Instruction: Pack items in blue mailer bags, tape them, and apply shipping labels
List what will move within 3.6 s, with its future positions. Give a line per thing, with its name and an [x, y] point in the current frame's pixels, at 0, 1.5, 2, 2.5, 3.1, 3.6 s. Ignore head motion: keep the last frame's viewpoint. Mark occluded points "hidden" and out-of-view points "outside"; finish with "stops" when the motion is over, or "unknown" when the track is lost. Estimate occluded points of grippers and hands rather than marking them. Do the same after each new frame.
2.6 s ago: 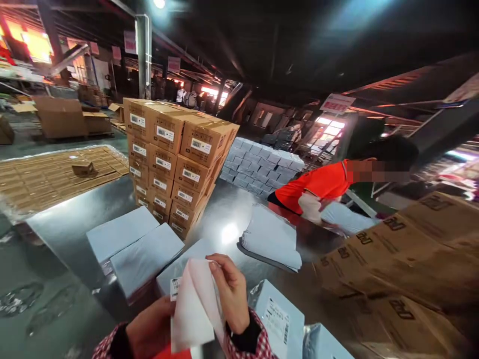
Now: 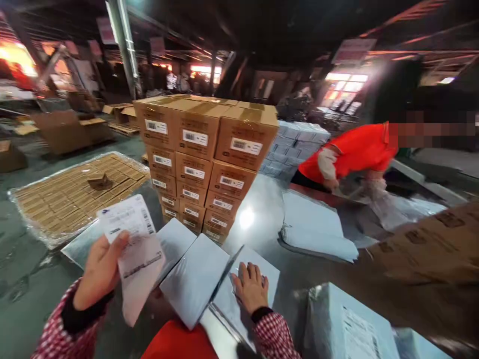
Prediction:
strip of white shipping labels: hidden hidden hidden hidden [50, 215] [58, 229]
white shipping label: hidden hidden [195, 267] [201, 258] [149, 264] [149, 264]

